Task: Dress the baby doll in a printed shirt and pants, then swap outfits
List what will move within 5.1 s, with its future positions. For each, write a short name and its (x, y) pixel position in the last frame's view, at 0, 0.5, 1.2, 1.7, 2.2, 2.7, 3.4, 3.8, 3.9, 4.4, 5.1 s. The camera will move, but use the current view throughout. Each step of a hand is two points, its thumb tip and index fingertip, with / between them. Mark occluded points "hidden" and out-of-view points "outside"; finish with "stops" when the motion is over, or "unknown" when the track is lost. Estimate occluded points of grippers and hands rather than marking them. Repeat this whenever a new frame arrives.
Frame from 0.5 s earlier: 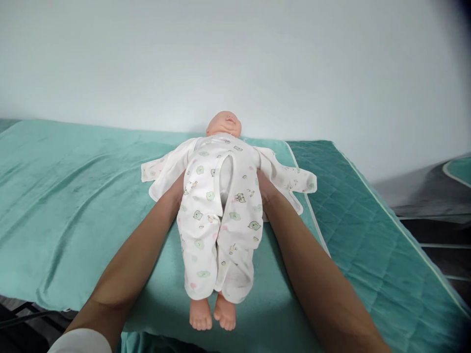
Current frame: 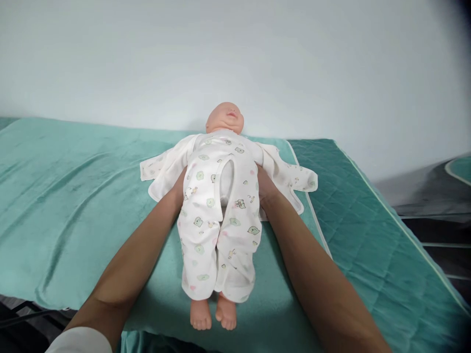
white printed baby pants: hidden (221, 210) (221, 207) (220, 207) (220, 210) (221, 213) (221, 206) (216, 219) (216, 219) (212, 228) (212, 227)

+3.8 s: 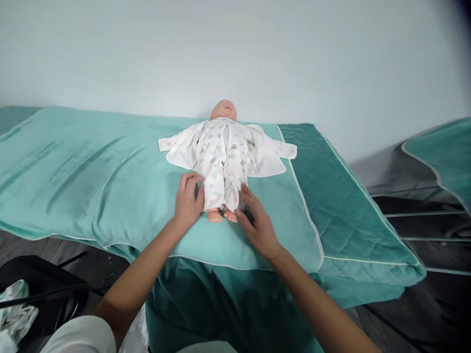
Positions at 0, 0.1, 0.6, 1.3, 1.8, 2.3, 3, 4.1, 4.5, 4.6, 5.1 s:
white printed baby shirt: (224, 128) (224, 128) (224, 128) (224, 128) (224, 128) (224, 128) (224, 128) (221, 135) (221, 138) (222, 145) (224, 158)
left hand: (200, 187)/(204, 181) (203, 205)/(207, 198) (206, 209)/(207, 208) (223, 214)/(227, 206) (227, 204)/(230, 204) (205, 198)/(208, 199) (210, 169)/(212, 155) (174, 162)/(166, 159) (171, 162)/(170, 165) (172, 160)/(170, 166) (230, 164)/(232, 166)
right hand: (238, 211)/(238, 191) (240, 220)/(237, 203) (215, 208)/(217, 206) (242, 216)/(235, 206) (247, 211)/(244, 211) (252, 208)/(249, 210) (237, 174)/(234, 172) (275, 164)/(280, 163) (259, 148)/(262, 150) (246, 163)/(249, 164) (236, 124)/(240, 128)

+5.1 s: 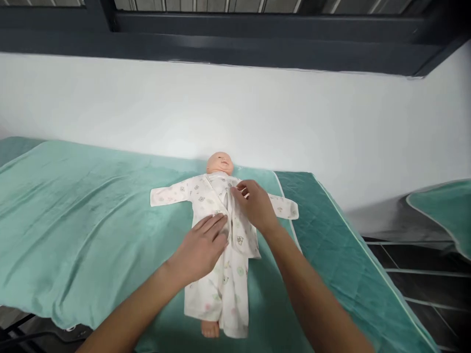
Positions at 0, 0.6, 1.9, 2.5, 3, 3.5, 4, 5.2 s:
left hand: (225, 243)/(227, 245) (215, 174)/(219, 172) (221, 173)/(223, 176) (220, 176)/(222, 176) (220, 181)/(220, 185) (225, 191)/(223, 193) stops
right hand: (233, 188)/(237, 191) (233, 176)/(235, 183) (226, 174)/(223, 175) (222, 182)/(219, 176) (223, 192)/(231, 196) (231, 193)/(232, 199) (232, 199)/(230, 199) (225, 193)/(226, 191)

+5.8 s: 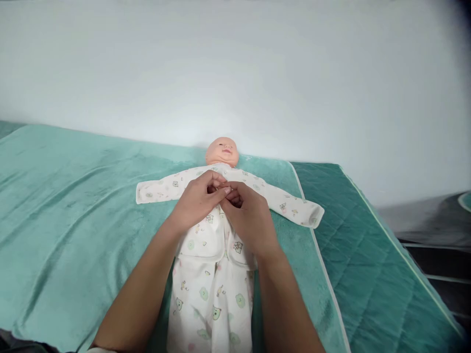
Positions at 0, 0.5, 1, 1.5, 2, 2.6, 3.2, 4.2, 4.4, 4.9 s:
left hand: (227, 188)/(227, 186) (220, 182)/(228, 172) (219, 183)/(228, 171) (219, 182)/(226, 172) (219, 181)/(228, 173) (214, 208)/(221, 206) (223, 217)/(224, 220) (222, 216)/(222, 222) stops
right hand: (224, 195)/(218, 191) (236, 188)/(232, 186) (232, 186)/(224, 177) (231, 185)/(222, 175) (231, 186)/(221, 178) (238, 214)/(237, 217) (233, 220)/(235, 228) (223, 225)/(226, 215) (221, 227)/(223, 216) (220, 229)/(222, 215)

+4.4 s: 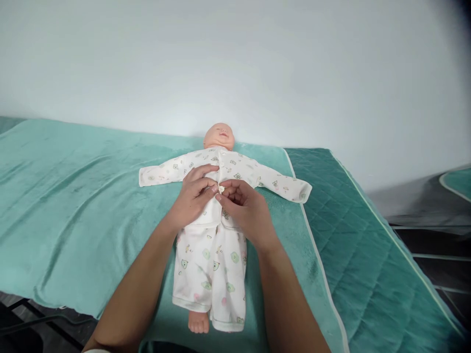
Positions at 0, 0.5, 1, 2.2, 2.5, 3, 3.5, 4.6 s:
left hand: (217, 186)/(218, 196) (217, 186)/(219, 195) (216, 187)/(218, 192) (212, 184)/(225, 181) (213, 184)/(224, 176) (218, 173)/(227, 158) (221, 162)/(225, 151) (184, 172)/(187, 160)
right hand: (217, 196)/(219, 187) (216, 198)/(219, 187) (223, 189)/(224, 191) (233, 187)/(226, 186) (229, 187)/(223, 176) (225, 186)/(219, 173) (219, 165)/(218, 152) (248, 177)/(247, 163)

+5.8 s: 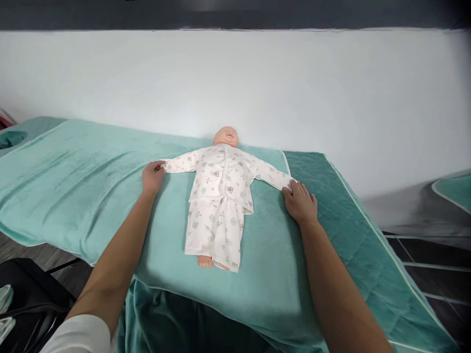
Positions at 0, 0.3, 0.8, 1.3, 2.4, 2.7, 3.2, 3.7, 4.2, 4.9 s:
left hand: (162, 170)/(165, 163) (165, 168)/(166, 161) (162, 159)/(157, 152) (161, 164)/(159, 156) (203, 269)/(208, 250) (207, 262)/(212, 251) (202, 256)/(208, 252) (201, 253)/(208, 254) (198, 254)/(205, 248) (208, 264)/(215, 256)
right hand: (286, 188)/(291, 181) (286, 188)/(291, 181) (286, 188)/(290, 180) (287, 188)/(291, 181) (227, 270)/(231, 248) (227, 262)/(221, 250) (247, 263)/(237, 261) (212, 255)/(210, 244) (223, 259)/(215, 258) (230, 268)/(223, 261)

